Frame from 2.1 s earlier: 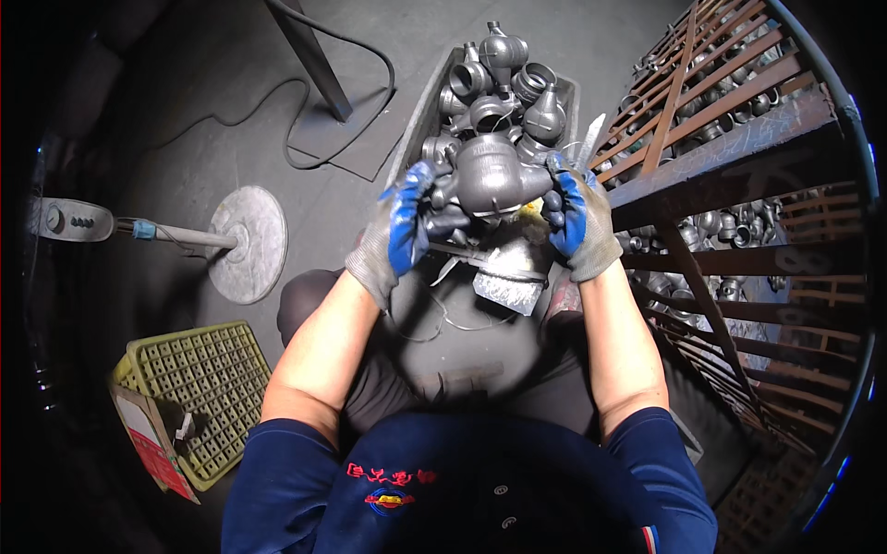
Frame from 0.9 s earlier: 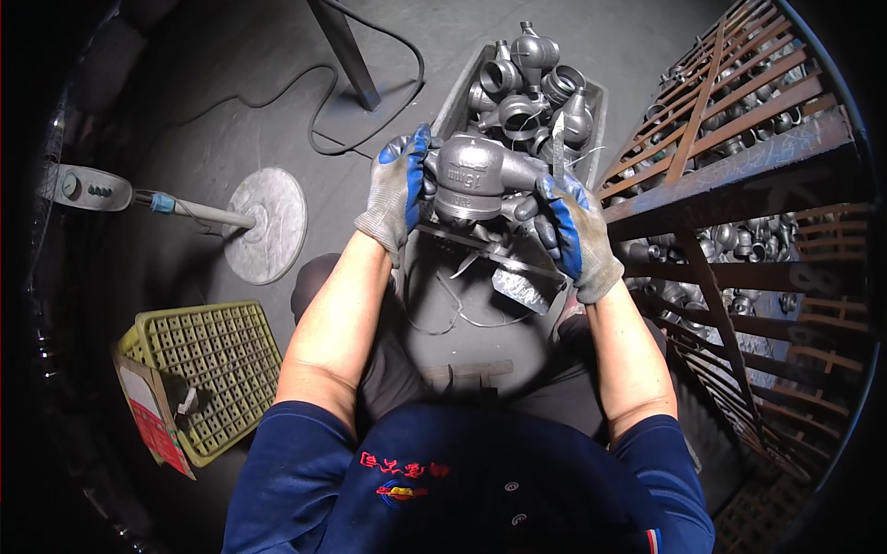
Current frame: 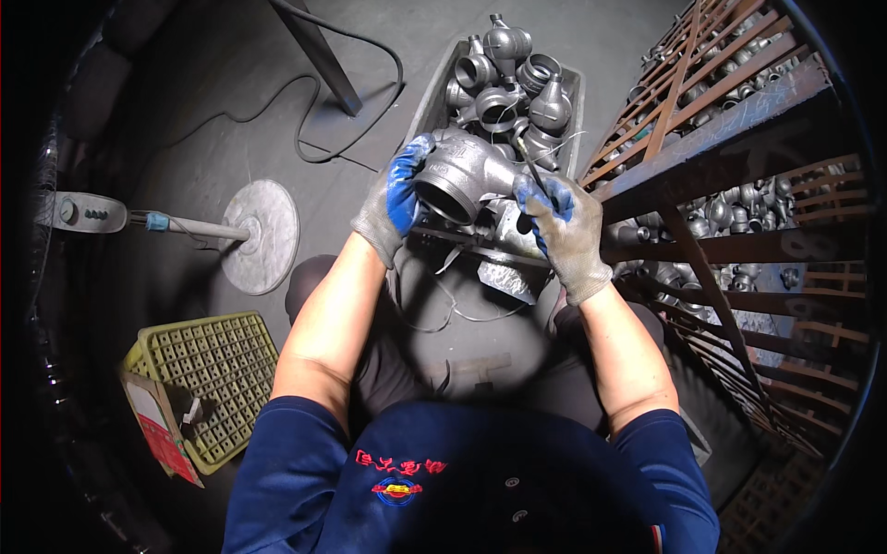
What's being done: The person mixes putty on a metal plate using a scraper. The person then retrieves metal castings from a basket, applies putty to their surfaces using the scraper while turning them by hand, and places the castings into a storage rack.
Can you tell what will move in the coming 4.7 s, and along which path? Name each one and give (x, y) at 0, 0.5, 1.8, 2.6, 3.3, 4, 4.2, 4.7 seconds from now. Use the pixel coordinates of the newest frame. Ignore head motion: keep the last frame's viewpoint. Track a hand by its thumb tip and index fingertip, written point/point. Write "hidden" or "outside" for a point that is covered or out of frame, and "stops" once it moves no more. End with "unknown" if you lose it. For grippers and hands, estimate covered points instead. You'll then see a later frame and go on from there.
narrow metal scraper: (532, 169) (546, 168) hidden hidden hidden hidden (489, 207) (565, 121)
grey metal casting: (507, 43) (507, 43) (507, 43) (507, 43) (507, 43) (503, 65) (494, 67) (477, 109)
right hand: (518, 194)/(532, 189) (516, 195)/(528, 173) (461, 244)/(463, 228) (483, 260)/(486, 249) (481, 281)/(475, 250) (506, 253)/(508, 242) (510, 241)/(506, 222) (545, 145)/(531, 145)

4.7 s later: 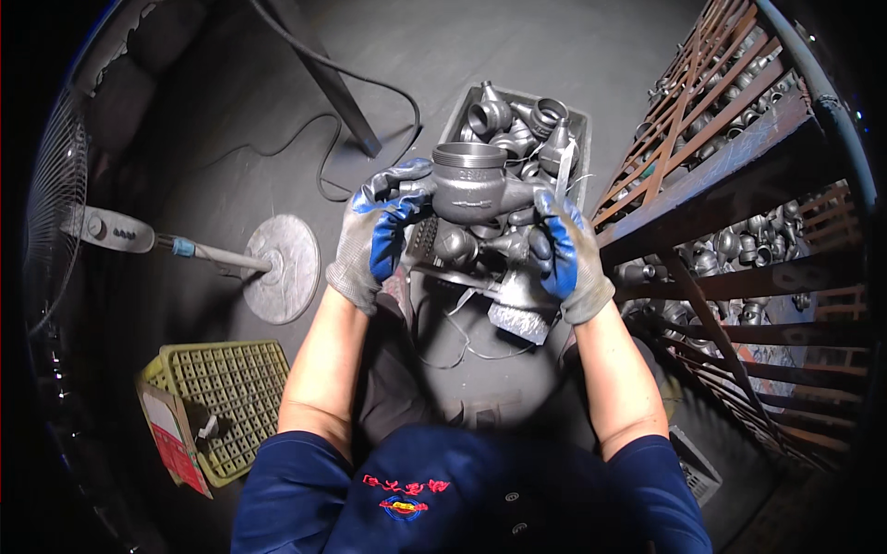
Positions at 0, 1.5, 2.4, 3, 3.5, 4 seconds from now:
narrow metal scraper: (564, 173) (467, 229) (457, 234) (462, 235) (481, 220) (527, 201)
grey metal casting: (471, 184) (328, 203) (334, 205) (342, 204) (326, 214) (382, 249)
left hand: (419, 196)/(421, 170) (431, 243)/(443, 215) (438, 250)/(440, 224) (439, 251)/(441, 226) (437, 236)/(442, 214) (444, 231)/(449, 233)
right hand: (545, 197)/(534, 197) (499, 262)/(488, 225) (491, 275)/(478, 243) (494, 270)/(483, 240) (503, 254)/(492, 229) (517, 231)/(509, 218)

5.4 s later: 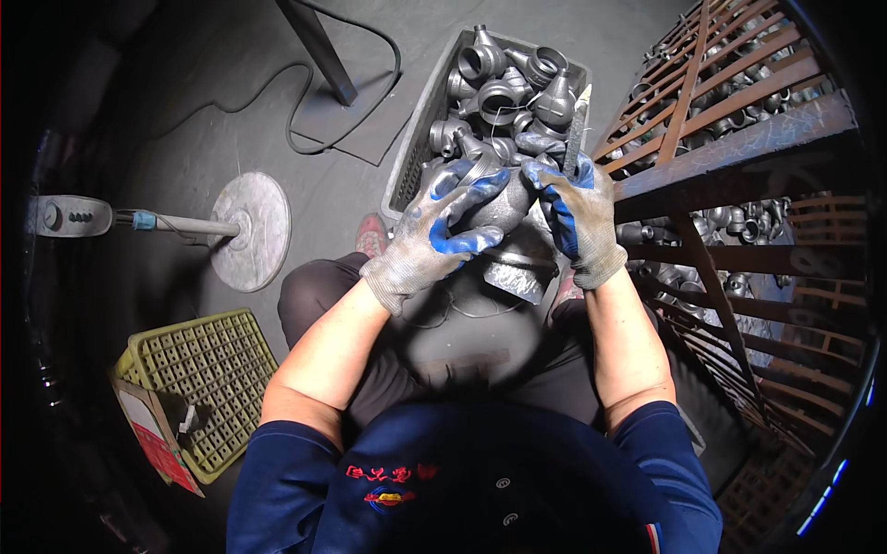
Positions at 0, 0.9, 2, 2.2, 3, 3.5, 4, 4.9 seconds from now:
narrow metal scraper: (575, 136) (567, 134) (544, 141) (546, 143) (563, 155) (550, 144) hidden hidden
grey metal casting: (496, 198) (467, 167) (450, 181) (451, 175) (459, 170) (458, 170) outside hidden
left hand: (493, 239)/(500, 179) (406, 153)/(422, 147) (388, 134)/(413, 148) (390, 134)/(416, 149) (394, 139)/(426, 138) (414, 152)/(425, 138) outside unknown
right hand: (531, 170)/(533, 146) (533, 156)/(531, 150) (528, 182)/(511, 174) (525, 186)/(514, 167) (546, 159)/(531, 163) (547, 155)/(520, 182) (508, 218)/(496, 222) (494, 269)/(492, 255)

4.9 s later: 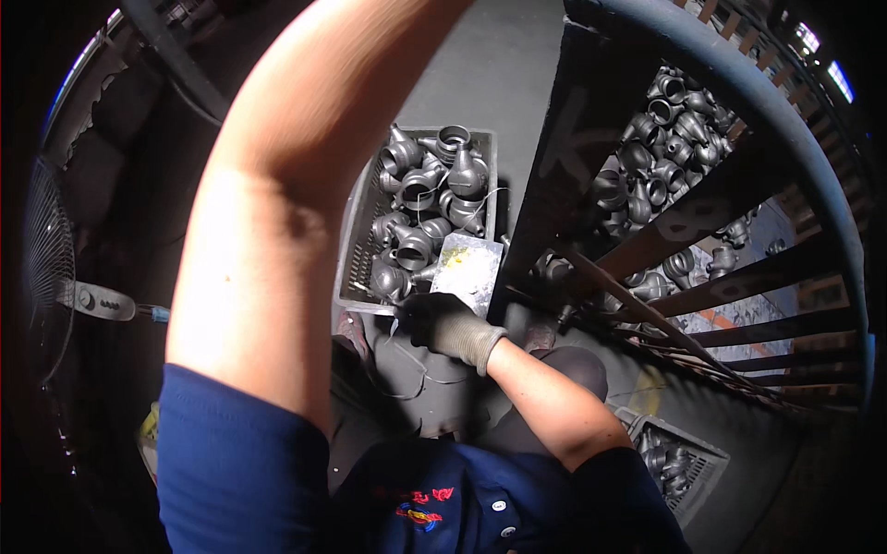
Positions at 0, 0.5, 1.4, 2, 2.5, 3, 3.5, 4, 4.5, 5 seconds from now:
narrow metal scraper: hidden hidden hidden (384, 225) (372, 227) (360, 249) (352, 257) (350, 257) (375, 225) (376, 220)
grey metal casting: (467, 173) (467, 173) (350, 208) (354, 272) (349, 270) (331, 263) (329, 267) (327, 266) (340, 270) (334, 267)
right hand: (394, 343)/(394, 331) (410, 373)/(413, 370) (409, 279)/(411, 261) (386, 270)/(384, 262) (371, 265)/(370, 251) (384, 277)/(370, 250) (380, 283)/(366, 260) (383, 284)/(366, 263) (362, 271)/(375, 219) (381, 258)/(379, 228)

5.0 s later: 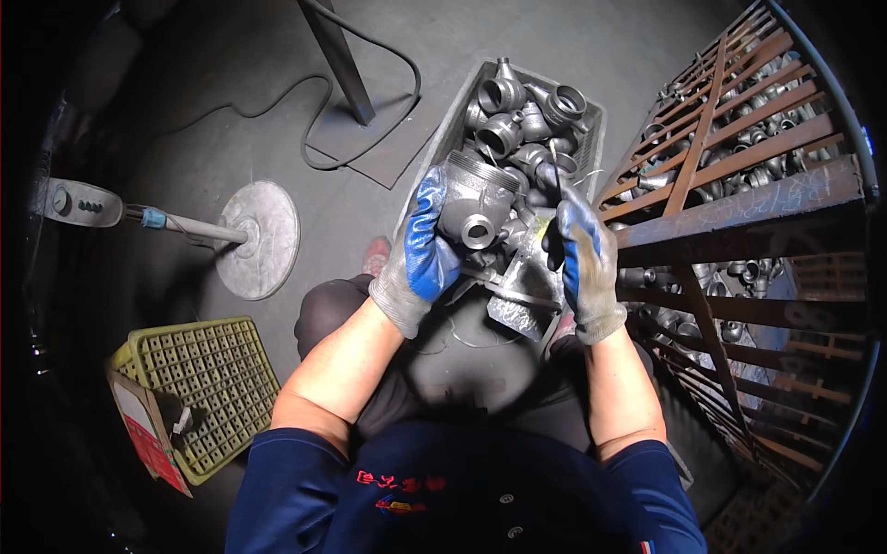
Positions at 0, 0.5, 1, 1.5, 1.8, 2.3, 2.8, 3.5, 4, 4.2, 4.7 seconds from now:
narrow metal scraper: (557, 175) (510, 201) (505, 205) (517, 207) (508, 205) (513, 213) (557, 179) (552, 189) (550, 196) (547, 200) (554, 188)
grey metal casting: (475, 202) (469, 201) (468, 201) (471, 203) (469, 203) (470, 203) (483, 215) (496, 230) (497, 232) (499, 232) (491, 230)
left hand: (435, 175)/(483, 166) (433, 180)/(458, 165) (436, 187)/(452, 166) (437, 183)/(449, 167) (438, 189)/(448, 168) (437, 184)/(453, 169) (457, 191)/(471, 175) (479, 212)/(486, 187) (482, 207)/(490, 185) stops
right hand: (554, 218)/(550, 182) (531, 240)/(529, 207) (533, 245)/(526, 212) (539, 246)/(533, 210) (539, 247)/(531, 210) (546, 249)/(533, 210) (535, 219)/(545, 179) (522, 235)/(525, 214) (531, 231)/(526, 217) (526, 239)/(524, 216) (523, 231)/(521, 207)

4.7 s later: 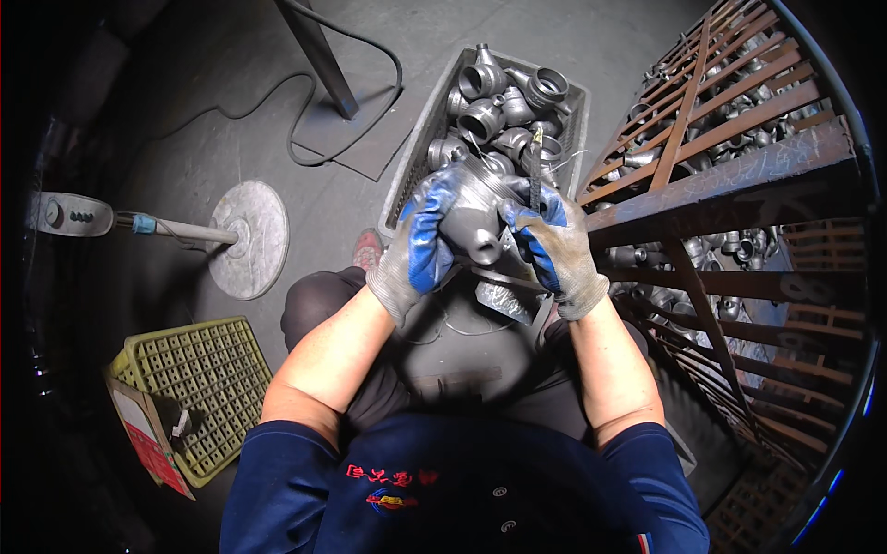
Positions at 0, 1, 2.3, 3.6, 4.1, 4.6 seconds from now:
grey metal casting: (474, 213) (451, 182) (455, 181) hidden hidden hidden
left hand: (457, 188)/(472, 168) (424, 167)/(433, 146) (401, 144)/(422, 156) unknown
right hand: (506, 213)/(504, 190) (520, 199)/(512, 185) (526, 201)/(511, 187) (502, 263)/(495, 249) (486, 274)/(480, 269) (507, 262)/(496, 255)

